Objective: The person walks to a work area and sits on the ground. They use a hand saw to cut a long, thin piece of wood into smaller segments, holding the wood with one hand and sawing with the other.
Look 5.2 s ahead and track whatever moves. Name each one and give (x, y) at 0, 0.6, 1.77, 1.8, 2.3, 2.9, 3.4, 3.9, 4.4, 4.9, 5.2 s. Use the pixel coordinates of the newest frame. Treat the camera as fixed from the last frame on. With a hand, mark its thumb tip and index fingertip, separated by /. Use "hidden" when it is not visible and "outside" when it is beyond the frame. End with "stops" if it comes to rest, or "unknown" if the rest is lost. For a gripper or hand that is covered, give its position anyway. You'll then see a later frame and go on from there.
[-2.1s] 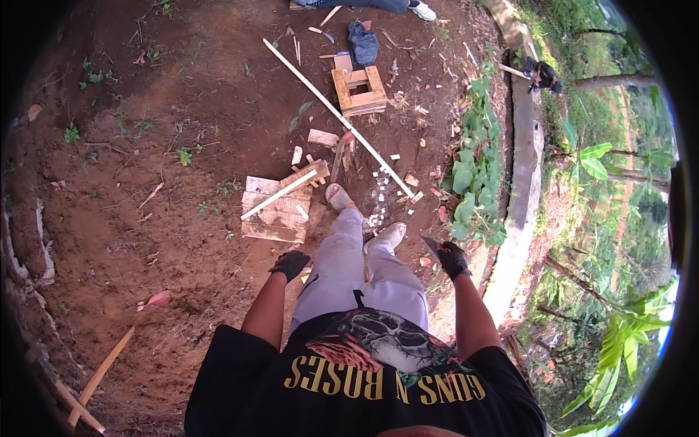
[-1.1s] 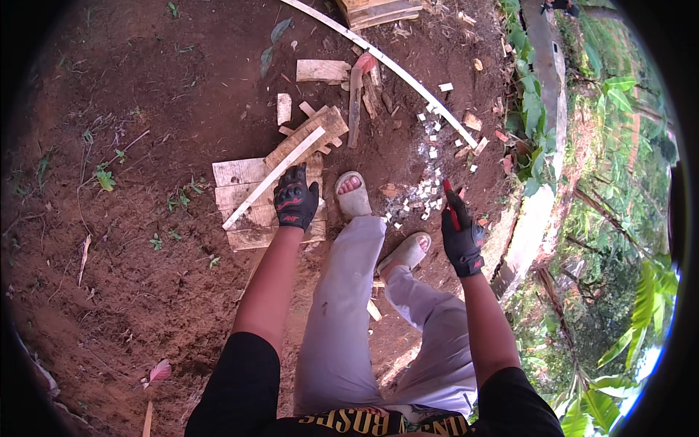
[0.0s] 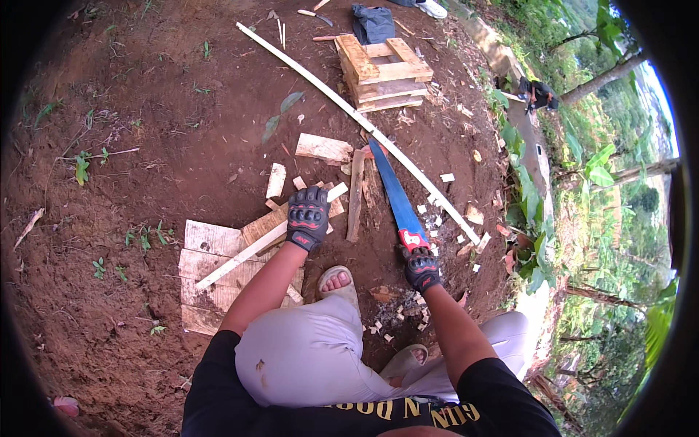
hand saw with red handle: (400, 205) (401, 215) (417, 204) (415, 206) (411, 213) (374, 235) (373, 241) (372, 239) (367, 233) (372, 248) (368, 229)
short thin pale wood strip: (271, 236) (269, 239) (229, 215) (224, 211) (263, 239) stops
thick wooden plank: (282, 219) (282, 219) (273, 188) (271, 188) (256, 192) stops
left hand: (327, 206)/(324, 191) (341, 201)/(317, 175) (276, 162)/(257, 161) (271, 156)/(251, 156) (328, 206)/(318, 183) (331, 216)/(309, 181) stops
right hand: (408, 259)/(401, 244) (410, 262)/(417, 231) (445, 255)/(448, 232) (446, 255)/(448, 233) (437, 264)/(440, 246) (400, 277)/(402, 254) (400, 276)/(399, 250) (395, 272)/(393, 247) (392, 264)/(390, 242) (399, 288)/(396, 261) (388, 257)/(389, 233)

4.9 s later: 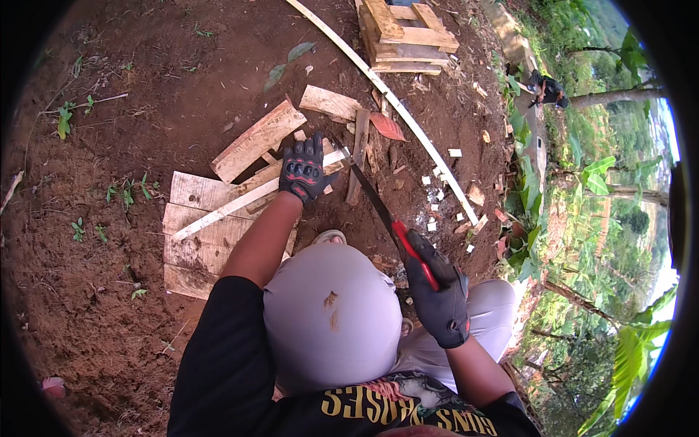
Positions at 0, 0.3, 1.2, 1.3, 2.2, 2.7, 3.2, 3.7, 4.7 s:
hand saw with red handle: (387, 216) (384, 195) (384, 199) (386, 206) (385, 210) (387, 210) (383, 206) (393, 227) (416, 222)
left hand: (336, 173)/(318, 133) (336, 173)/(317, 131) (339, 163)/(323, 131) (336, 163)/(320, 131) (331, 164)/(316, 133) (331, 164)/(316, 132) (332, 163)/(315, 132) (335, 162)/(318, 133) (324, 145)/(313, 135)
right hand: (410, 263)/(411, 234) (401, 228)/(405, 203) (406, 239)/(409, 213) (410, 249)/(412, 220) (407, 253)/(410, 226) (411, 255)/(415, 226) (405, 245)/(406, 217) (419, 279)/(420, 248) (433, 281)/(441, 251)

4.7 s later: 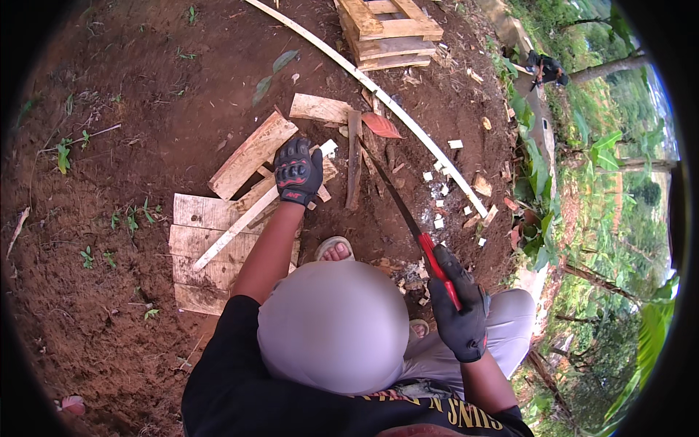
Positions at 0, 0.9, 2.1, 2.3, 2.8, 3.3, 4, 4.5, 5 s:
hand saw with red handle: (413, 224) (392, 227) (375, 211) (366, 208) (377, 210) (366, 191) (372, 202) (370, 203) (373, 199)
left hand: (319, 153)/(308, 144) (324, 172)/(318, 156) (326, 169)/(318, 152) (328, 169)/(322, 152) (325, 169)/(318, 153) (330, 168)/(324, 152) (317, 169)/(310, 154) (321, 170)/(313, 153) (324, 169)/(317, 154)
right hand: (436, 284)/(441, 252) (413, 287)/(415, 254) (401, 253)/(399, 223) (390, 255)/(387, 222) (406, 252)/(404, 221) (391, 231)/(389, 206) (395, 252)/(397, 220) (371, 242)/(375, 204) (381, 241)/(383, 211)

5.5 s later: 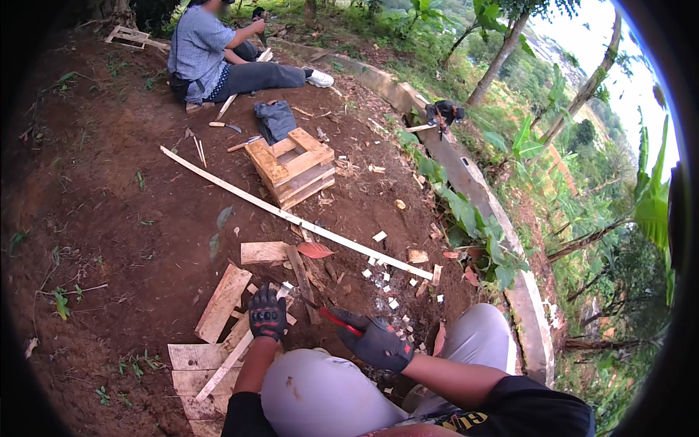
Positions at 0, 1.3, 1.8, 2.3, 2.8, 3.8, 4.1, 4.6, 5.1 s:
hand saw with red handle: (317, 307) (339, 322) (355, 321) (360, 321) (351, 329) (330, 315) (326, 310) (330, 311) (322, 308)
right hand: (341, 337)/(333, 312) (376, 345)/(369, 324) (392, 339)/(384, 324) (395, 337)/(388, 324) (388, 362)/(386, 335) (369, 341)/(358, 319) (357, 331)/(349, 310) (367, 333)/(361, 315) (353, 332)/(347, 312)

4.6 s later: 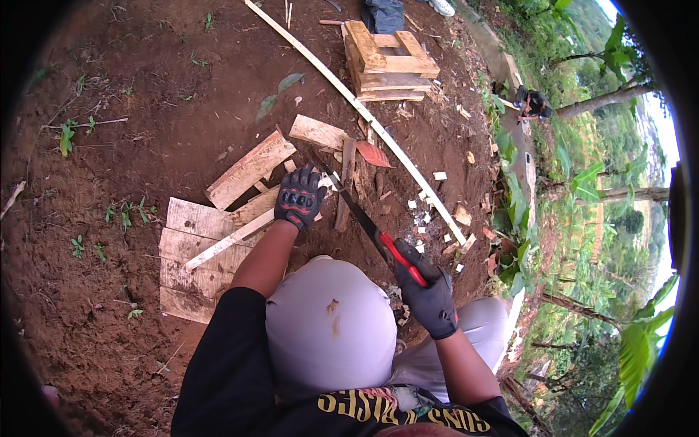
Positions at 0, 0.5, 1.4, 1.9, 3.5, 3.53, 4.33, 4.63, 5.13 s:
hand saw with red handle: (371, 227) (364, 220) (383, 242) (380, 241) (367, 231) (364, 226) (365, 228) (397, 250) (388, 250)
right hand: (398, 271)/(400, 248) (384, 262)/(387, 237) (409, 288)/(413, 260) (411, 287)/(412, 262) (388, 279)/(390, 252) (387, 273)/(389, 245) (384, 272)/(388, 245) (416, 302)/(422, 279) (401, 301)/(408, 277)

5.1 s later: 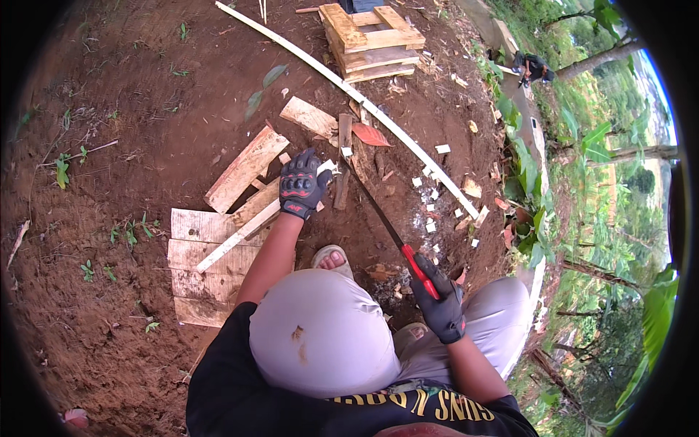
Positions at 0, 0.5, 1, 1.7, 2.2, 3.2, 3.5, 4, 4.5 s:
hand saw with red handle: (393, 233) (391, 227) (369, 217) (367, 214) (354, 205) (389, 205) (426, 215) (441, 219) (443, 216)
short thin pale wood strip: (264, 215) (262, 216) (262, 218) (261, 217) (262, 218) (285, 206) (313, 196) stops
wooden block with crosspieces: (265, 200) (265, 200) (265, 200) (265, 200) (265, 200) (279, 199) (323, 180) (315, 179) (315, 179)
left hand: (327, 173)/(316, 160) (317, 181)/(310, 167) (320, 180)/(311, 165) (317, 182)/(313, 170) (317, 183)/(314, 171) (341, 191)/(338, 161) (379, 191)/(387, 167) stops
right hand: (413, 285)/(418, 259) (409, 285)/(414, 254) (385, 268)/(387, 238) (386, 261)/(385, 231) (377, 246)/(375, 217) (400, 257)/(405, 224) (430, 256)/(438, 228) (456, 261)/(462, 237) (455, 262)/(462, 236)

